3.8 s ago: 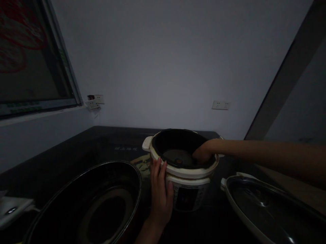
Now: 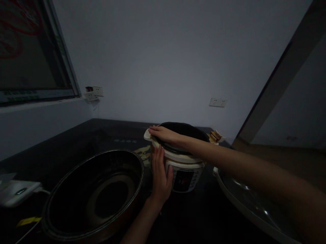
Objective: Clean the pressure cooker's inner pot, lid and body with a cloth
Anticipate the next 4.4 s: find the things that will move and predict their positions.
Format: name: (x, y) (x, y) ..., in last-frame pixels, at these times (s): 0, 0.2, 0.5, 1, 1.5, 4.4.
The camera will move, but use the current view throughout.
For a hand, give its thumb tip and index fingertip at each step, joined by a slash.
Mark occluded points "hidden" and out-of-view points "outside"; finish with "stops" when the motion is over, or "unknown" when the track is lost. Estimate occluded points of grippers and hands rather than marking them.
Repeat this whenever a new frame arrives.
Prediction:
dark cloth with white edge: (159, 140) (159, 137) hidden hidden hidden (178, 149)
right hand: (147, 130)/(145, 127) (155, 131)/(151, 126) (173, 153)/(174, 160) (198, 149)/(197, 150) (181, 140)/(175, 139) (187, 157)/(176, 150)

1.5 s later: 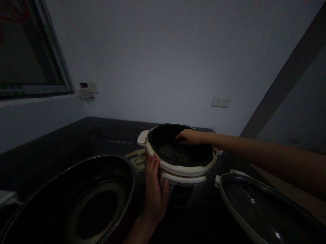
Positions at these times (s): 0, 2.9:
right hand: (180, 145)/(174, 143) (186, 164)/(174, 155)

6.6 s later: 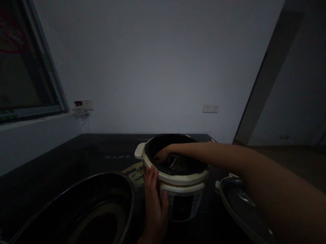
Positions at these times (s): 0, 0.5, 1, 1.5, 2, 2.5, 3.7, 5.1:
dark cloth with white edge: hidden hidden hidden (169, 171) (151, 160) (145, 155) (136, 146) (180, 132)
left hand: (162, 188)/(156, 171) (162, 189)/(157, 172) (163, 189)/(156, 172) (161, 190)/(152, 172) (159, 188)/(148, 171) (157, 188)/(145, 172) (157, 187)/(147, 171) (158, 187)/(148, 170)

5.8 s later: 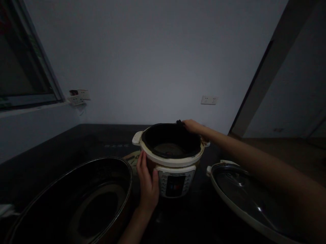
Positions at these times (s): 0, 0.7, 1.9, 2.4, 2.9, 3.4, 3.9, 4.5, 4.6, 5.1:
dark cloth with white edge: (181, 124) (183, 125) (192, 133) (196, 139) (190, 146) (159, 160) (152, 154) (164, 163) (163, 162) (161, 159)
left hand: (154, 168)/(144, 153) (155, 168)/(145, 152) (155, 169)/(145, 153) (155, 169)/(145, 153) (152, 168)/(145, 152) (146, 179)/(141, 161) (145, 186)/(143, 164) (165, 177)/(166, 157) (166, 176)/(167, 154) (160, 161)/(161, 146)
right hand: (180, 130)/(181, 126) (183, 128)/(182, 126) (197, 136)/(193, 133) (207, 146)/(198, 139) (194, 154)/(190, 145) (156, 171)/(149, 159) (140, 167)/(137, 156) (195, 173)/(184, 166) (203, 176)/(193, 169) (206, 181)/(198, 178)

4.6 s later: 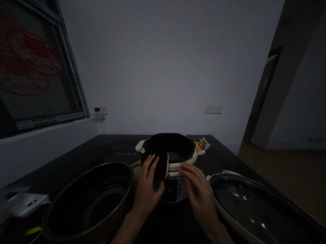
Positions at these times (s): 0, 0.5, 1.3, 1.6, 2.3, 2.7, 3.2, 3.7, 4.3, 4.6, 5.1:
dark cloth with white edge: (156, 165) (154, 163) (160, 183) (163, 182) (181, 178) (172, 185) (161, 185) (162, 185) (175, 197) (181, 177) (175, 200)
left hand: (159, 178)/(159, 158) (154, 164)/(155, 151) (157, 194)/(164, 176) (155, 192)/(169, 175) (193, 187)/(194, 184) (171, 192)/(181, 184) (167, 197)/(163, 177) (163, 190)/(163, 174) (181, 205)/(190, 198) (188, 188)/(193, 180) (175, 207)/(185, 208)
right hand: (186, 178)/(177, 170) (192, 184)/(183, 179) (194, 179)/(188, 171) (188, 166)/(184, 155) (188, 160)/(181, 156) (187, 162)/(181, 156) (185, 164)/(181, 156) stops

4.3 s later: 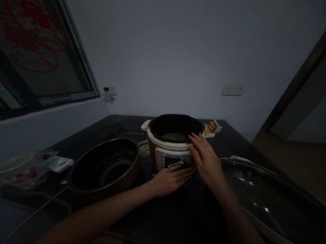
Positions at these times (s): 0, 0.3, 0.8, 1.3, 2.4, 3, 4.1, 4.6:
dark cloth with white edge: (177, 174) (185, 157) (177, 176) (163, 173) (168, 159) (158, 166) (151, 148) (148, 145)
left hand: (183, 181)/(192, 177) (191, 168)/(198, 161) (177, 182)/(186, 183) (160, 178)/(176, 183) (173, 160)/(169, 145) (155, 164)/(152, 159) (149, 146)/(149, 140) (145, 142)/(150, 137)
right hand: (191, 146)/(187, 137) (192, 146)/(187, 137) (192, 146)/(187, 137) (191, 148)/(187, 137) (190, 148)/(188, 137) (189, 149)/(188, 136) (186, 150)/(187, 136) (184, 150)/(184, 138)

